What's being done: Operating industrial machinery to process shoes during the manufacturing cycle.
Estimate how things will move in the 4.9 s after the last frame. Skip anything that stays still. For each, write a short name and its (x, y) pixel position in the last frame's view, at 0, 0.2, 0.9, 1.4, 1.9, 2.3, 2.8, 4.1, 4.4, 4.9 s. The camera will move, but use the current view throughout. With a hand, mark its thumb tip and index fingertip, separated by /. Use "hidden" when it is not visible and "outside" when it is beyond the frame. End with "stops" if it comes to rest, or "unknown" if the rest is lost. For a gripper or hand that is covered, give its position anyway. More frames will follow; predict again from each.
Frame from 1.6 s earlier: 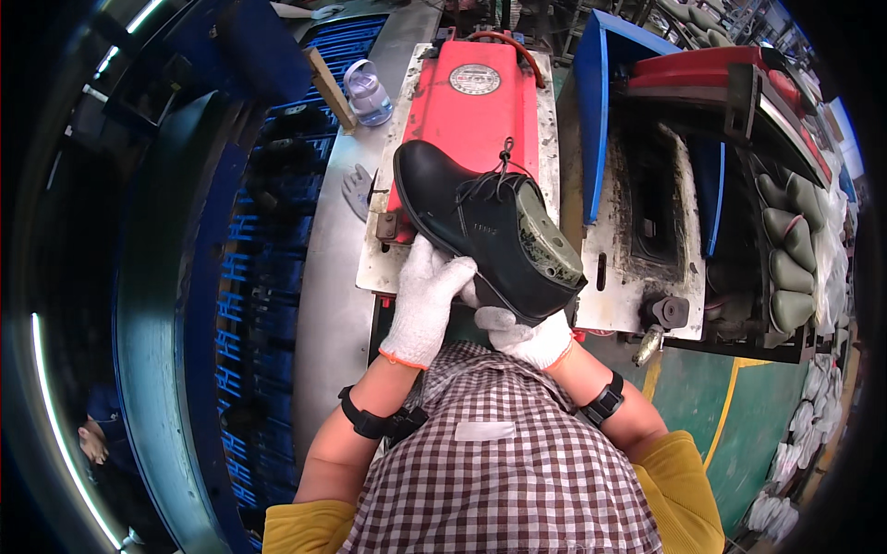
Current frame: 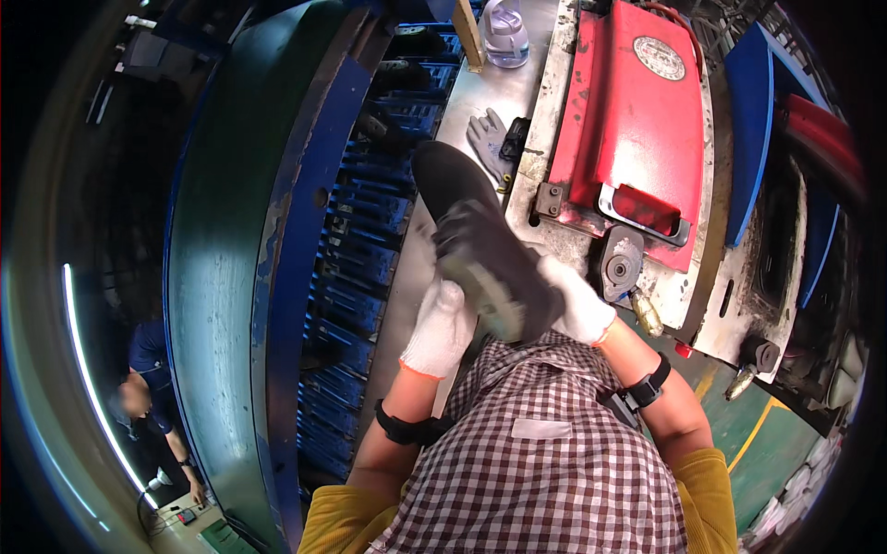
black leather shoe on a last: (482, 247) (442, 254) (343, 195) (344, 174) hidden hidden hidden hidden hidden hidden
black leather shoe on a last: hidden hidden hidden (316, 354) (337, 339) (448, 308) (717, 275) (785, 223) (789, 226) hidden
red press lid with black handle: (825, 141) (825, 141) (825, 141) (825, 141) (825, 141) (825, 141) (825, 141) (825, 141) hidden (849, 265)
left hand: (461, 279)/(470, 247) (418, 251)/(439, 240) (367, 199)/(339, 199) (305, 359)/(317, 348) (328, 345)/(336, 339) (455, 377)/(450, 360) (682, 332)/(654, 254) unknown
right hand: (525, 278)/(502, 248) (487, 273)/(493, 239) (630, 298)/(630, 271) (650, 287)/(646, 262) (664, 279)/(666, 257) (630, 291)/(632, 267) (727, 346)/(725, 352) (767, 254)/(785, 240) (772, 256)/(791, 250) (734, 380)/(726, 378)

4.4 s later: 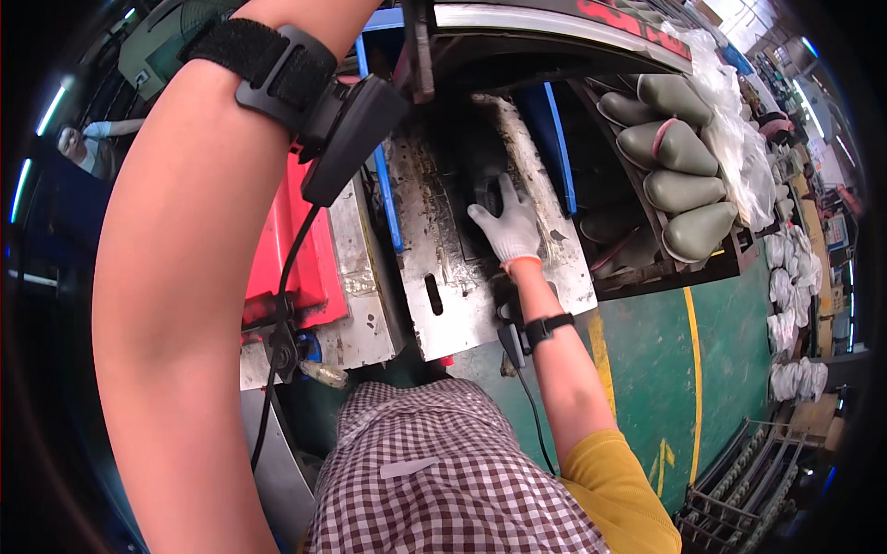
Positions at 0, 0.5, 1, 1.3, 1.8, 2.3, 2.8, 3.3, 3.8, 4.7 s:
red press lid with black handle: (561, 30) (529, 129) (480, 166) (469, 166) (451, 171) stops
red press lid with black handle: (288, 249) (288, 249) (288, 249) (288, 249) (216, 241) (218, 252) (240, 250) (246, 252) (234, 243) (165, 228)
metal latch with brass lever: (509, 339) (509, 339) (529, 309) stops
left hand: outside (528, 176)/(561, 130) (493, 279)/(510, 266) (492, 285)/(512, 266) (274, 325)/(268, 313) (316, 320)/(294, 317) (335, 298)/(321, 286) (336, 295)/(324, 281) (322, 296)/(313, 287) (158, 208)/(137, 168)
right hand: (475, 207)/(506, 178) (547, 334)/(538, 338) (563, 344)/(537, 349) (580, 326)/(565, 331) (365, 345)/(367, 347) (319, 368)/(327, 352) (361, 309)/(358, 301) (367, 295)/(363, 296) (344, 349)/(337, 364) (287, 268)/(298, 253)

